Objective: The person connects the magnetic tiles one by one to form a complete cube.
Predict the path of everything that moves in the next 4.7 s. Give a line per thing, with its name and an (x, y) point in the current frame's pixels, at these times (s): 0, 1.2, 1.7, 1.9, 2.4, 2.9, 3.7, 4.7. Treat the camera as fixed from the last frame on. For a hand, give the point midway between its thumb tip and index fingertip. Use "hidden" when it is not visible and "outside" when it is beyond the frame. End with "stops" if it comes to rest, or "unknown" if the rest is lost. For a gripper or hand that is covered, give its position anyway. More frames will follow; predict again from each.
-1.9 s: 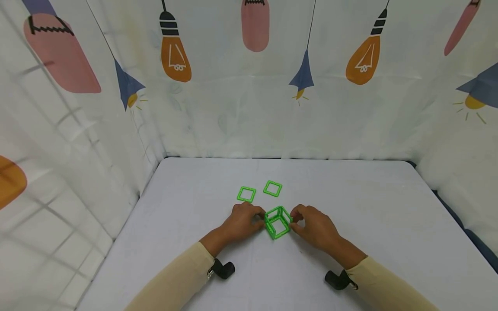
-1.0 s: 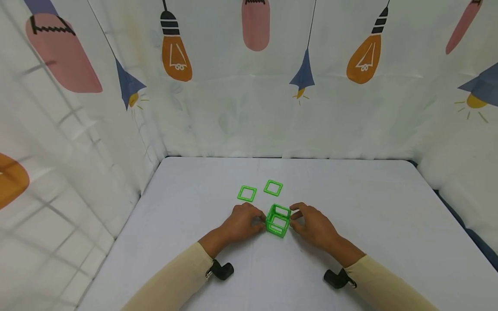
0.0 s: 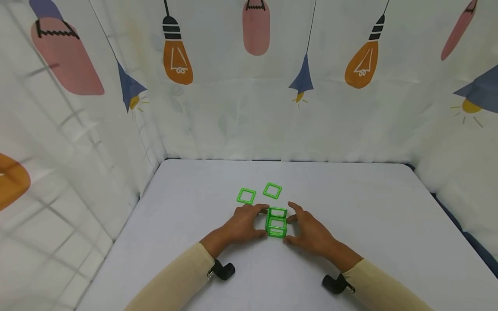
right hand: (280, 223) (281, 219) (283, 204) (281, 198) (277, 190) (272, 190) (271, 192) (276, 193)

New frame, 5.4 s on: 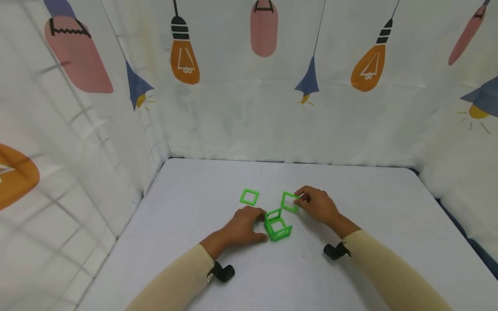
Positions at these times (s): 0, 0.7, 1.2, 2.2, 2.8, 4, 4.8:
green square magnetic tile: (290, 202) (291, 212) (291, 215) (292, 217) (291, 218) (289, 219) (286, 219)
right hand: (288, 201) (290, 212) (290, 216) (292, 221) (290, 224) (288, 227) (286, 229)

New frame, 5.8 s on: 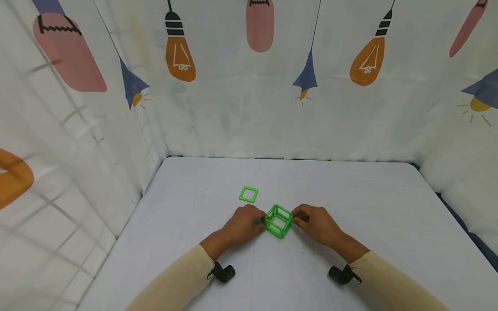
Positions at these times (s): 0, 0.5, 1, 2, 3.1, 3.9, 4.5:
green magnetic tile cube assembly: (279, 221) (278, 221) (276, 220) (272, 221) (269, 224) (262, 226) (259, 227)
green square magnetic tile: (283, 214) (281, 213) (278, 212) (273, 213) (270, 216) (263, 217) (260, 218)
left hand: (259, 226) (258, 229) (258, 229) (258, 223) (256, 225) (248, 227) (245, 228)
right hand: (286, 221) (285, 219) (281, 216) (277, 216) (268, 196) (256, 195) (250, 194)

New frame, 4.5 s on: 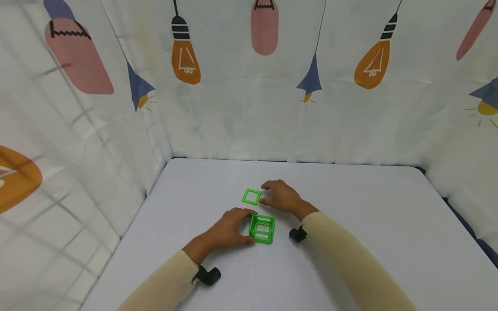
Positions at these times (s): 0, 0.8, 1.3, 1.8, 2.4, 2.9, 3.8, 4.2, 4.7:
green square magnetic tile: (251, 196) (252, 196) (261, 197) (268, 195) (278, 198) (284, 200) (277, 211) (274, 215) (272, 217)
right hand: (253, 196) (249, 198) (257, 198) (264, 198) (277, 194) (284, 194) (277, 204) (274, 208) (272, 211)

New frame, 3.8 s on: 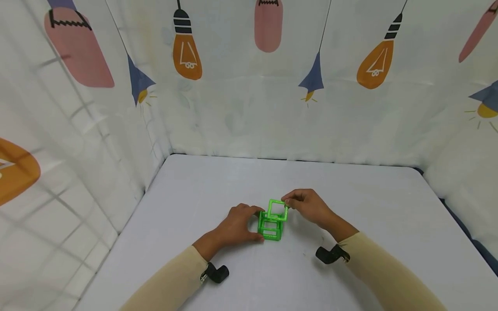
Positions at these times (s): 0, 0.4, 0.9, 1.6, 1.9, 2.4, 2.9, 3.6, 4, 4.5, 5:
green square magnetic tile: (277, 210) (275, 213) (273, 215) (271, 217) stops
right hand: (277, 203) (274, 207) (272, 209) (270, 211) (271, 213) (270, 216) (265, 218) (265, 216) (267, 213) (277, 224) (275, 226)

